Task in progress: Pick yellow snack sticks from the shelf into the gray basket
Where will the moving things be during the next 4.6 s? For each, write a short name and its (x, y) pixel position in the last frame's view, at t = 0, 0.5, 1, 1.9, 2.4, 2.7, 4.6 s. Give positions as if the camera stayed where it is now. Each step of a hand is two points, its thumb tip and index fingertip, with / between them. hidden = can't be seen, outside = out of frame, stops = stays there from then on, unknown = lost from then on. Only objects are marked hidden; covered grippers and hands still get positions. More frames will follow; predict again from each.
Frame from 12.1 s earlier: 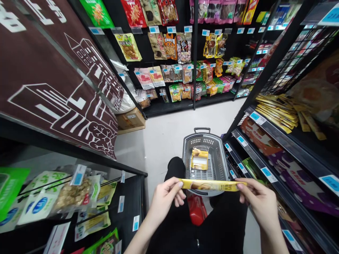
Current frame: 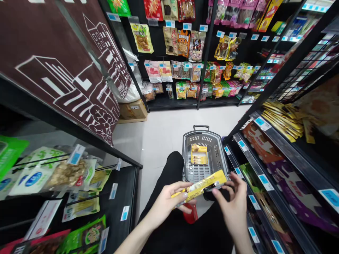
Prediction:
yellow snack stick: (201, 187) (202, 194) (207, 196) (192, 183) (205, 168) (204, 153) (198, 158)
left hand: (189, 194)/(193, 185) (189, 191)/(194, 189) (182, 193)/(185, 181) (181, 172)/(183, 173) (180, 165)/(178, 160) (179, 155)/(175, 150) (178, 155)/(175, 150)
right hand: (216, 189)/(228, 174) (223, 186)/(218, 185) (230, 206)/(227, 199) (203, 189)/(201, 186) (218, 170)/(217, 168) (210, 151)/(209, 154) (199, 157)/(199, 158)

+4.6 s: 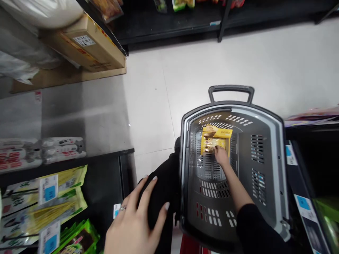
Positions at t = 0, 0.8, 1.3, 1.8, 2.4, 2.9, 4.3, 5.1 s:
gray shopping basket: (232, 173) (219, 166) (225, 215) hidden hidden hidden hidden hidden
left hand: (160, 203)/(155, 178) (174, 250)/(187, 222) unknown

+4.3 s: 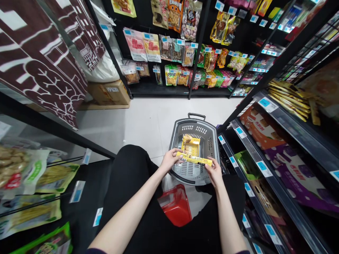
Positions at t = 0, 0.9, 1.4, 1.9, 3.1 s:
left hand: (184, 156)/(182, 153) (186, 160)/(186, 156) (185, 156)/(185, 160) (185, 155)/(183, 159) (179, 154)/(181, 154)
right hand: (205, 165)/(208, 158) (209, 163)/(209, 161) (210, 161)/(209, 165) (210, 161)/(208, 164) (210, 156)/(209, 157)

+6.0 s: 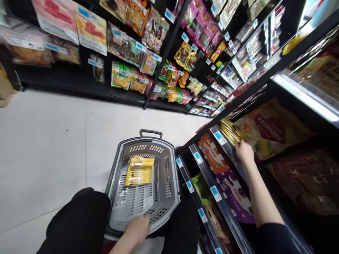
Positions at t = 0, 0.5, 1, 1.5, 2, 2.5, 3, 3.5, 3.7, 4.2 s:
yellow snack stick: hidden (235, 141) (208, 170) (168, 213) (171, 222) (173, 221) (171, 214) (168, 209) (168, 205) (168, 204)
gray shopping basket: (143, 185) (143, 182) (149, 180) stops
left hand: (146, 228)/(149, 220) (145, 226)/(146, 217) (168, 212)/(172, 210) (169, 227)/(167, 223) (166, 241)/(167, 236) (167, 238)/(165, 235) (165, 215)/(161, 217) (159, 213)/(160, 201) (158, 209)/(158, 198) (158, 202)/(157, 197)
right hand: (235, 145)/(238, 145) (242, 150)/(245, 152) unknown

